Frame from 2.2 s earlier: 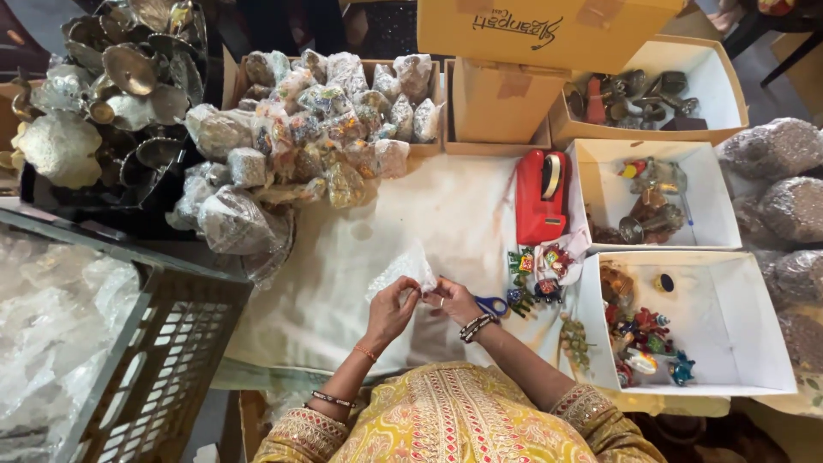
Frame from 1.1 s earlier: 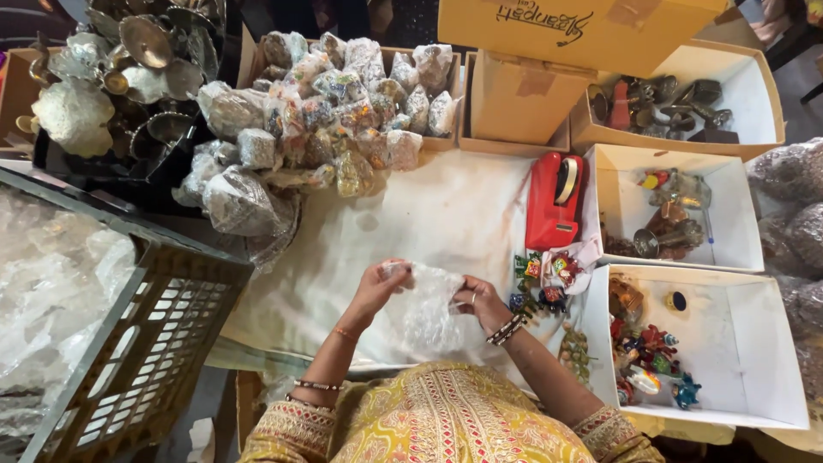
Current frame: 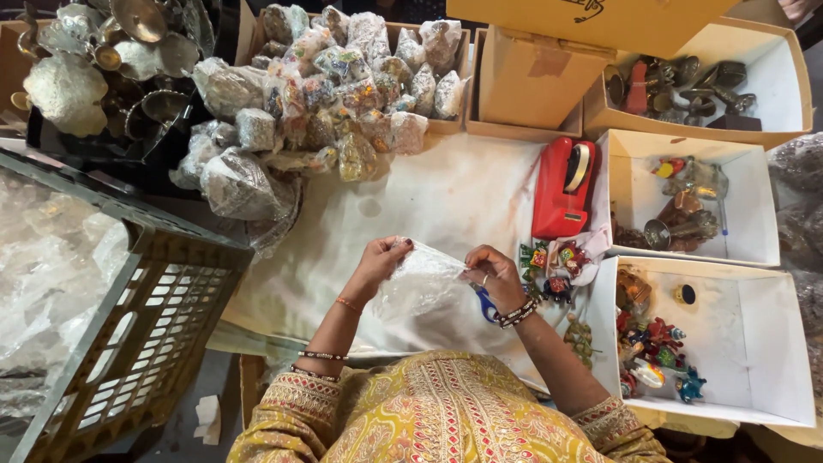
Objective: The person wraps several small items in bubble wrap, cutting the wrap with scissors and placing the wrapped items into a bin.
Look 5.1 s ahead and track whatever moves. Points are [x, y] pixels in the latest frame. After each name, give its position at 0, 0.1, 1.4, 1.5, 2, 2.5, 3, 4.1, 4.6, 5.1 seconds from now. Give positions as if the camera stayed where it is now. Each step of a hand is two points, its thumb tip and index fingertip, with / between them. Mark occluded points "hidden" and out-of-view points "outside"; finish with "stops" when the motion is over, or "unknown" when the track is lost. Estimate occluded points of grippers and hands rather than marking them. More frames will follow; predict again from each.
clear bubble wrap piece: [422, 280] [422, 277] [421, 252] stops
blue-handled scissors: [481, 295] [481, 295] [480, 285] [481, 286] [490, 298] [478, 301] [470, 284] [472, 287] [483, 281] [479, 276]
left hand: [408, 243]/[409, 252] [407, 243]/[406, 253] [436, 292]/[439, 264] [435, 291]/[438, 265] [435, 290]/[438, 266] [436, 290]/[439, 265] [434, 291]/[437, 268] [437, 279]/[436, 270] [428, 291]/[423, 274] [434, 278]/[426, 259]
right hand: [466, 272]/[469, 267] [465, 270]/[469, 265] [489, 310]/[495, 292] [489, 312]/[496, 294] [498, 318]/[492, 311] [492, 312]/[473, 322] [481, 295]/[463, 307] [483, 298]/[462, 310] [498, 291]/[473, 303] [493, 283]/[467, 296]

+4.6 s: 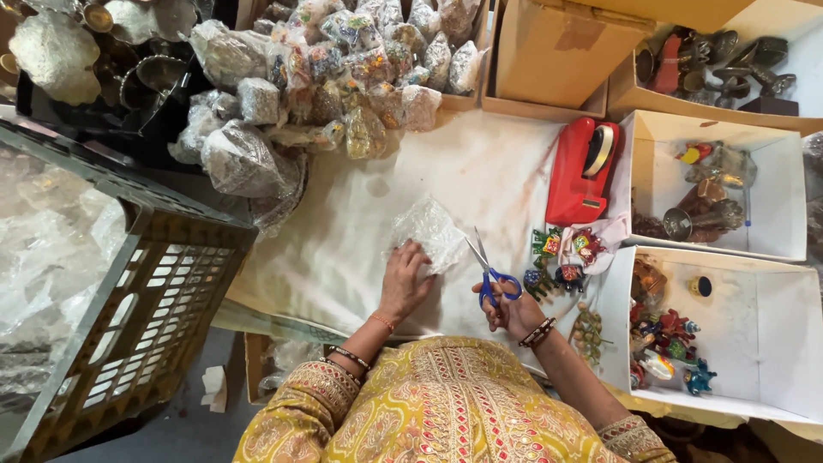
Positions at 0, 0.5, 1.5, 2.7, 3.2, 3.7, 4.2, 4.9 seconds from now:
clear bubble wrap piece: [428, 235] [425, 235] [349, 222] [349, 222] [373, 221] [388, 213] [390, 214] [391, 222]
blue-handled scissors: [489, 270] [485, 264] [478, 287] [472, 289] [472, 289] [472, 289] [473, 291] [465, 292]
left hand: [432, 277]/[427, 259] [438, 264]/[431, 244] [341, 221]/[342, 227] [346, 222]/[349, 221] [396, 241]/[393, 242] [404, 244]/[401, 232] [403, 242]/[405, 237] [402, 248]/[406, 242]
right hand: [503, 280]/[477, 291] [498, 272]/[470, 284] [483, 299]/[473, 302] [479, 249]/[473, 253] [484, 254]/[493, 254] [483, 295]/[488, 292] [482, 311]/[490, 291] [477, 311]/[473, 307]

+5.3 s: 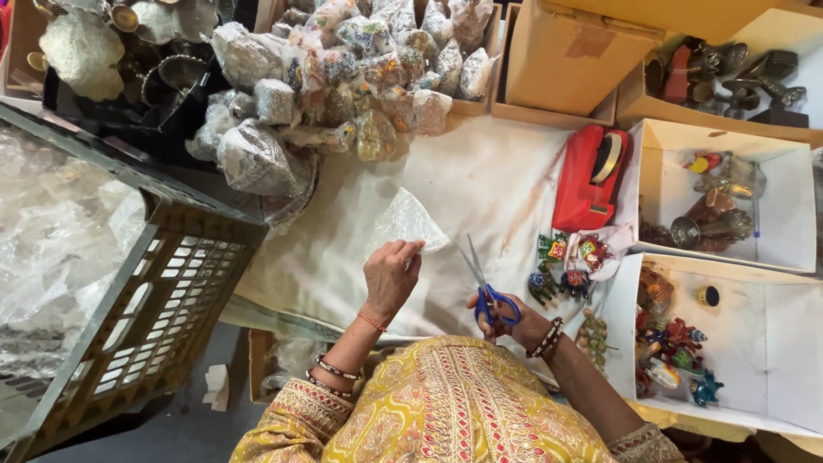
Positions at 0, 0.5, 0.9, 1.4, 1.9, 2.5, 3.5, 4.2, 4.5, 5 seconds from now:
clear bubble wrap piece: [408, 225] [411, 227] [411, 230] [416, 239] [405, 244] [402, 239] [393, 223] [394, 228] [397, 228] [398, 240]
blue-handled scissors: [484, 286] [477, 281] [476, 278] [472, 276] [469, 279] [468, 285] [466, 284] stops
left hand: [418, 252]/[422, 245] [424, 255]/[429, 248] [421, 256]/[427, 250] [429, 261]/[437, 255] [433, 256]/[433, 256] [435, 271]/[426, 258] [424, 259]/[427, 254] [422, 270]/[423, 262] [426, 271]/[427, 263] [413, 270]/[411, 260]
right hand: [498, 302]/[472, 306] [499, 293]/[465, 304] [497, 291]/[464, 302] [492, 286]/[461, 298] [487, 291]/[459, 301] [485, 302]/[461, 306] [478, 306]/[464, 302] [470, 305]/[456, 301] [467, 304]/[455, 297] [471, 303]/[460, 295]

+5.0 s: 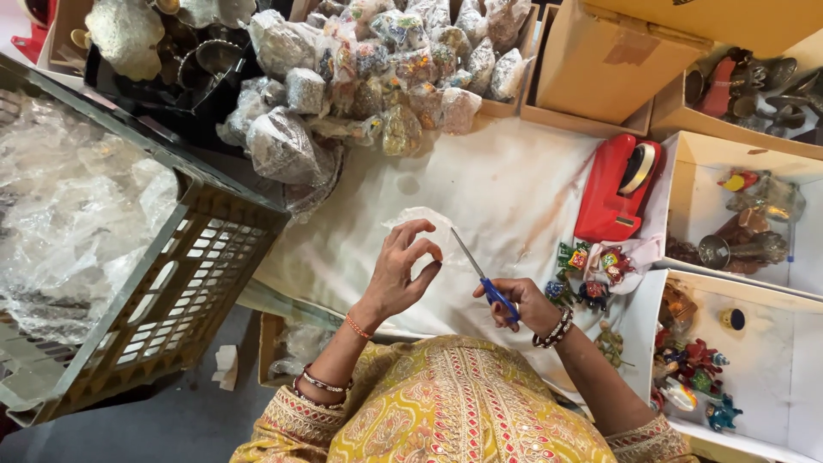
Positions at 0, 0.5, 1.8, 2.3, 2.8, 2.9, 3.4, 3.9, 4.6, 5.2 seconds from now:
clear bubble wrap piece: [423, 235] [426, 249] [426, 247] [420, 257] [403, 251] [401, 250] [443, 251] [434, 249] [454, 277] [463, 258]
blue-handled scissors: [485, 280] [481, 285] [478, 288] [478, 289] [479, 284] [478, 296] stops
left hand: [436, 266]/[435, 256] [407, 230]/[401, 232] [425, 247]/[415, 227] [409, 229]/[409, 227] [379, 217]/[383, 219] [379, 218]/[383, 220] [433, 236]/[435, 237] [459, 282]/[455, 252] [398, 227]/[395, 230] [405, 231]/[404, 231]
right hand: [490, 305]/[479, 296] [490, 314]/[476, 300] [493, 311]/[473, 309] [495, 308]/[470, 311] [476, 316]/[476, 295] [487, 315]/[494, 283] [442, 297]/[450, 262] [467, 278]/[467, 261] [513, 266]/[506, 260] [521, 255]/[521, 248]

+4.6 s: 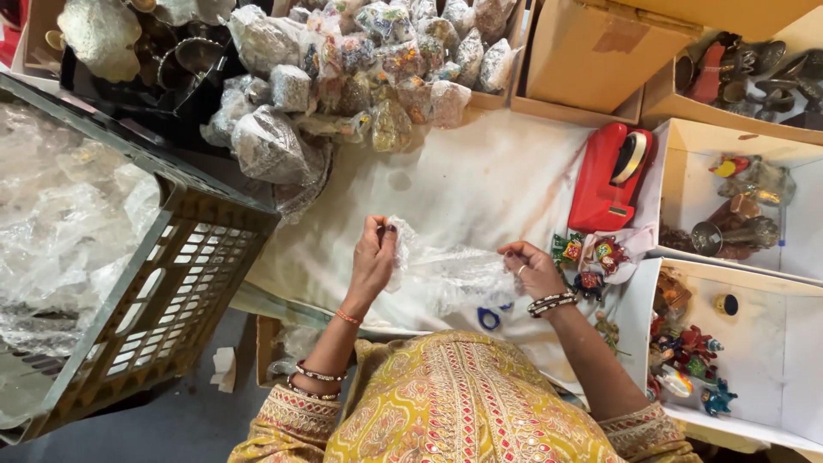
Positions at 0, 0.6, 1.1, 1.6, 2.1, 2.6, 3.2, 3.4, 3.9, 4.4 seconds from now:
clear bubble wrap piece: [450, 273] [458, 253] [462, 255] [459, 255] [458, 232] [447, 235] [444, 235] [448, 234] [441, 231] [440, 233]
blue-handled scissors: [478, 300] [478, 300] [478, 300] [478, 300] [478, 300] [476, 296] [481, 300] [478, 290] [444, 278] [437, 272]
left hand: [391, 224]/[388, 228] [398, 228]/[397, 228] [414, 245]/[419, 245] [408, 249]/[411, 248] [410, 243]/[412, 241] [410, 242]/[406, 243] [409, 245]/[403, 239] [423, 253]/[408, 235] [422, 258]/[410, 238] [421, 273]/[400, 240]
right hand: [508, 259]/[501, 252] [516, 247]/[516, 240] [513, 245]/[506, 243] [519, 248]/[515, 239] [513, 225]/[522, 209] [490, 325]/[498, 308] [492, 322]/[485, 306] [484, 312]/[475, 302] [452, 287]/[439, 294] [443, 280]/[432, 288]

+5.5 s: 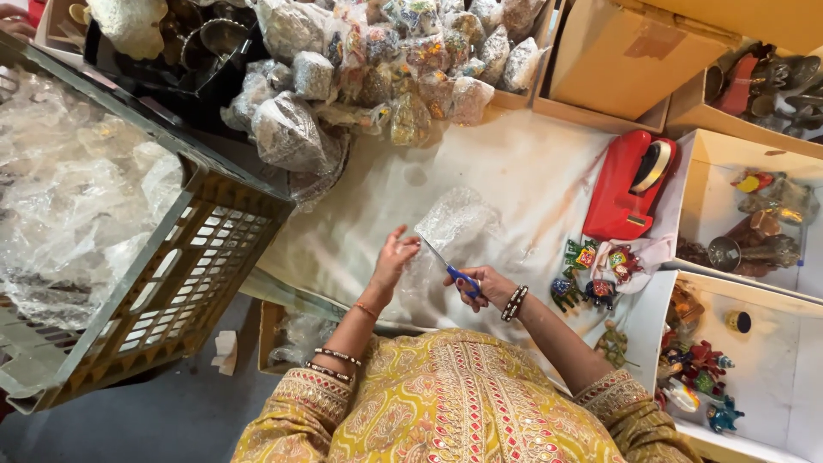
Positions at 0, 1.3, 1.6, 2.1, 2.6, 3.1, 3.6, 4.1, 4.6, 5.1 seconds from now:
clear bubble wrap piece: [445, 238] [427, 248] [417, 259] [417, 253] [405, 252] [405, 251] [379, 249] [337, 253] [372, 263] [471, 264]
blue-handled scissors: [450, 269] [450, 274] [451, 274] [464, 267] [480, 274] [470, 270] [443, 267] [333, 222] [299, 212] [299, 212]
left hand: [411, 243]/[398, 223] [422, 255]/[420, 224] [423, 257]/[431, 249] [424, 260]/[426, 258] [404, 255]/[406, 251] [405, 255]/[406, 252] [398, 267]/[398, 265] [359, 271]/[354, 272] [380, 282]/[380, 274] [369, 199]/[367, 193]
right hand: [455, 280]/[447, 287] [461, 285]/[447, 289] [468, 283]/[447, 291] [465, 291]/[453, 274] [486, 298]/[492, 273] [482, 296]/[490, 273] [470, 292]/[473, 277] [385, 241]/[386, 222] [379, 262]/[378, 253] [490, 273]/[489, 273]

